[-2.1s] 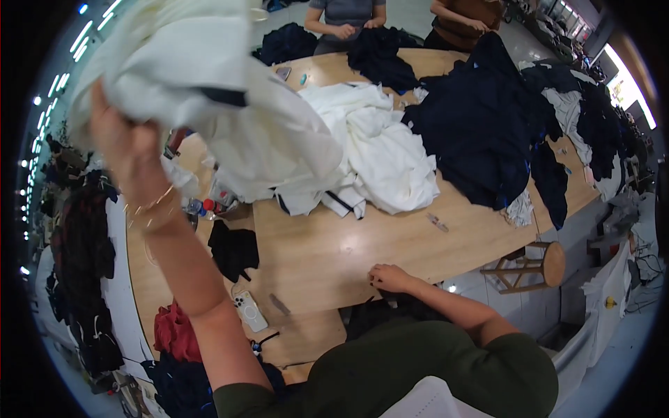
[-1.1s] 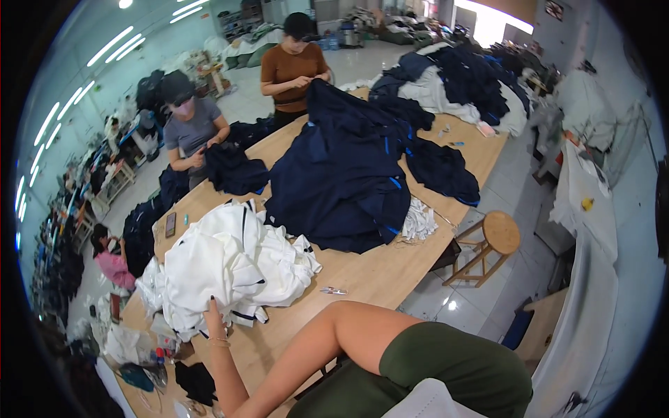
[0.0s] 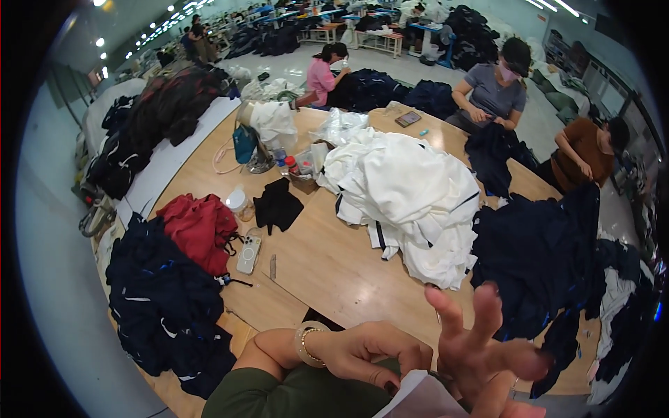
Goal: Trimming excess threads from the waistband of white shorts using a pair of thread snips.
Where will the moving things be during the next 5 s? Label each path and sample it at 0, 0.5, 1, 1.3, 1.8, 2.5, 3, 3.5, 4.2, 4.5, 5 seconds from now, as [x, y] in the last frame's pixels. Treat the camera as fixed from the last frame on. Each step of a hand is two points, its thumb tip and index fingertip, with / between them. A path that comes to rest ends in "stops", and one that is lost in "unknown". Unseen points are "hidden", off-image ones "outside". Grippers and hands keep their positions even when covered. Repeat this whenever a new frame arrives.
left hand: [387, 393]/[393, 388] [370, 390]/[392, 383] [381, 397]/[376, 394] [394, 394]/[393, 397] [389, 353]/[394, 355] [320, 355]/[314, 355] [307, 367]/[298, 366] [318, 292]/[317, 272] [319, 289]/[322, 273] [329, 284]/[324, 267] [343, 272]/[340, 256]
right hand: [543, 407]/outside [556, 276]/[520, 308] [589, 324]/[505, 307] [595, 342]/[562, 272] [410, 357]/[409, 346] [390, 386]/[394, 376] [364, 367]/[363, 363] [387, 332]/[388, 327] [372, 328]/[374, 322] [362, 337]/[366, 329] [391, 358]/[392, 350]

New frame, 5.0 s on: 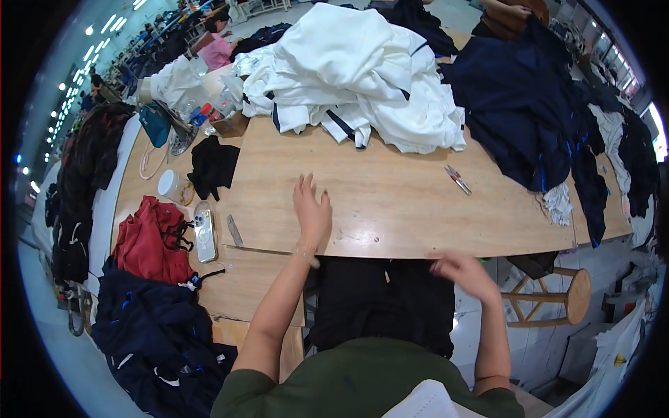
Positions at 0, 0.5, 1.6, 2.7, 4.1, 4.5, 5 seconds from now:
white shorts with navy trim: [343, 50] [343, 53] [393, 67] [371, 144] [402, 211] stops
red-handled thread snips: [458, 180] [455, 182] [499, 172] [413, 218] [416, 185] [447, 196] [430, 215]
left hand: [322, 191]/[309, 174] [292, 70]/[298, 69] unknown
right hand: [441, 267]/[435, 258] [458, 196]/[463, 188] [480, 164]/[473, 166] [417, 209]/[412, 197] [403, 187]/[394, 186] [443, 204]/[446, 200] [424, 220]/[430, 206]

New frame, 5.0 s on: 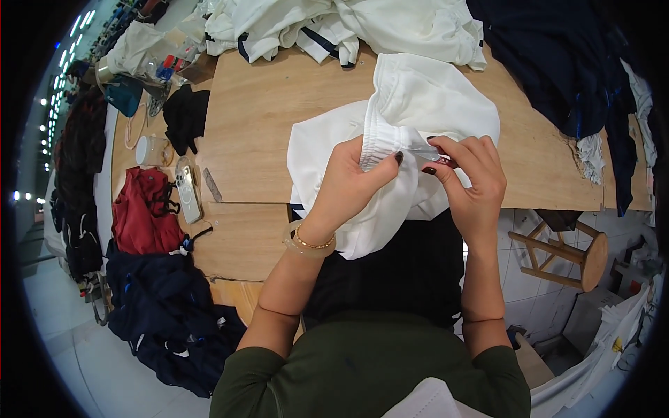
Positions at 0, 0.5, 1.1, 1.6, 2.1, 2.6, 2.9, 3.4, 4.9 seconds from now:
white shorts with navy trim: [392, 152] [391, 149] [392, 148] [411, 125] [425, 79] [442, 101] [396, 148] [387, 164] [381, 162]
red-handled thread snips: [437, 158] [432, 153] [437, 152] [510, 186] [459, 107] hidden hidden hidden [448, 152]
left hand: [396, 159]/[404, 150] [395, 157]/[404, 148] [398, 158]/[406, 150] outside unknown
right hand: [429, 163]/[437, 144] [427, 160]/[436, 140] [429, 162]/[438, 142] [467, 167]/[475, 176] [452, 100]/[414, 24] [632, 171]/[636, 168] [631, 121]/[628, 119] [472, 108]/[472, 107] [446, 153]/[444, 144]

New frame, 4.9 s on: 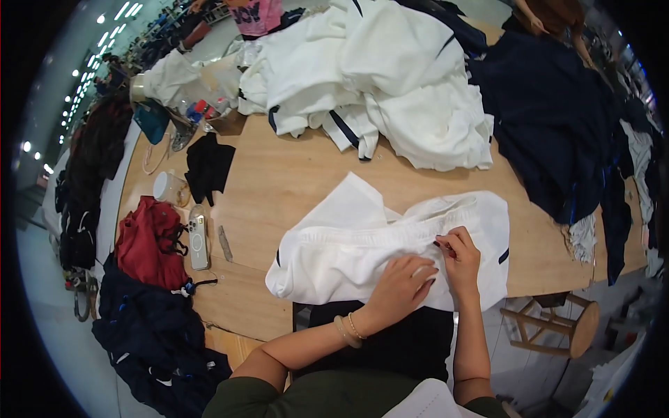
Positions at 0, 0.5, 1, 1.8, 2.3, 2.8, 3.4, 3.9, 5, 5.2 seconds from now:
white shorts with navy trim: [382, 251] [376, 248] [377, 252] [382, 254] [396, 252] [392, 255] stops
red-handled thread snips: [443, 245] [465, 219] hidden hidden [491, 314] [432, 253] [440, 248] [484, 238] [443, 226] [443, 226]
left hand: [429, 287]/[437, 272] [425, 240]/[433, 214] [423, 241]/[425, 208] [423, 246]/[425, 213] [419, 243]/[421, 209] [415, 239]/[418, 211] [419, 243]/[421, 215] [423, 233]/[428, 227] [422, 218]/[419, 210] [422, 218]/[418, 211]
right hand: [442, 245]/[441, 237] [454, 229]/[457, 227] [541, 264]/[544, 256] [460, 308]/[459, 302] [480, 323]/[480, 316] [431, 258]/[432, 261] [440, 251]/[440, 252] [487, 240]/[481, 235] [444, 233]/[449, 222] [444, 233]/[449, 221]

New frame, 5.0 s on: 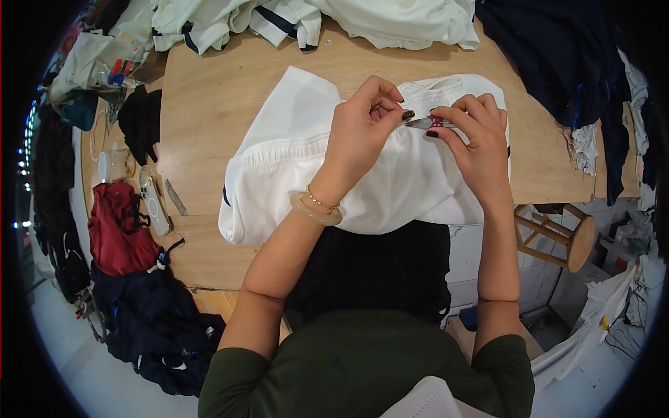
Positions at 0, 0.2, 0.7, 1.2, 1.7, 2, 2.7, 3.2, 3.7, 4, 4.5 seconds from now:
white shorts with navy trim: [366, 165] [365, 165] [367, 165] [367, 163] [371, 160] [374, 161] stops
red-handled thread snips: [431, 122] [430, 123] [430, 125] [444, 117] [453, 124] [449, 132] [457, 143] [436, 166] [463, 140] [461, 139] [449, 141]
left hand: [400, 112]/[395, 103] [400, 112]/[395, 104] [401, 112]/[395, 103] [374, 112]/[368, 103] [390, 113]/[383, 105] [396, 122]/[395, 91] [397, 158]/[407, 100] [402, 158]/[411, 101] [389, 151]/[406, 124] [406, 149]/[408, 125] [393, 125]/[390, 119]
right hand: [433, 131]/[439, 117] [433, 131]/[438, 115] [433, 132]/[437, 115] [443, 130]/[448, 110] [434, 134]/[439, 110] [421, 138]/[420, 125] [430, 145]/[434, 135] [418, 150]/[423, 138] [471, 150]/[452, 153] [465, 148]/[449, 149] [450, 150]/[459, 137]

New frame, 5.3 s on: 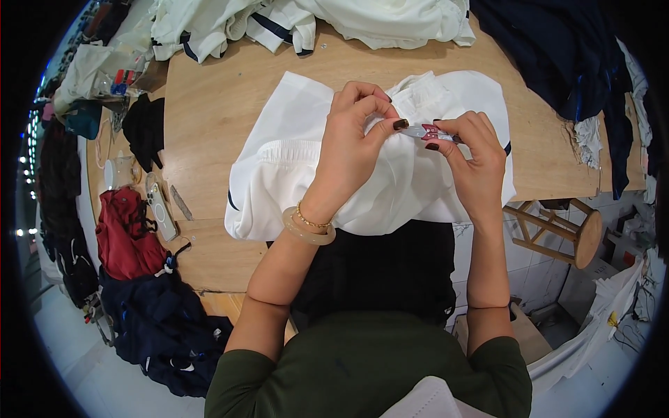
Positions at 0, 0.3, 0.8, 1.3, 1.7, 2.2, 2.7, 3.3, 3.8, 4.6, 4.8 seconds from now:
red-handled thread snips: [429, 132] [458, 126] [427, 94] [464, 131] [430, 151] [455, 128] [403, 129] [472, 122] [488, 122] [458, 131] [451, 127]
left hand: [392, 122]/[389, 121] [337, 103]/[338, 99] [386, 140]/[389, 127] [397, 137]/[399, 116] [403, 134]/[403, 115] [399, 127]/[401, 109] [406, 137]/[405, 123] [398, 124]/[405, 113] [400, 123]/[405, 111] [404, 127]/[410, 117] [403, 126]/[412, 117]
right hand: [432, 141]/[440, 130] [450, 141]/[456, 127] [412, 109]/[408, 105] [435, 121]/[431, 102] [417, 126]/[414, 112] [450, 137]/[459, 123] [434, 125]/[426, 111] [462, 126]/[467, 112] [486, 133]/[465, 137] [441, 133]/[458, 122] [435, 132]/[454, 120]

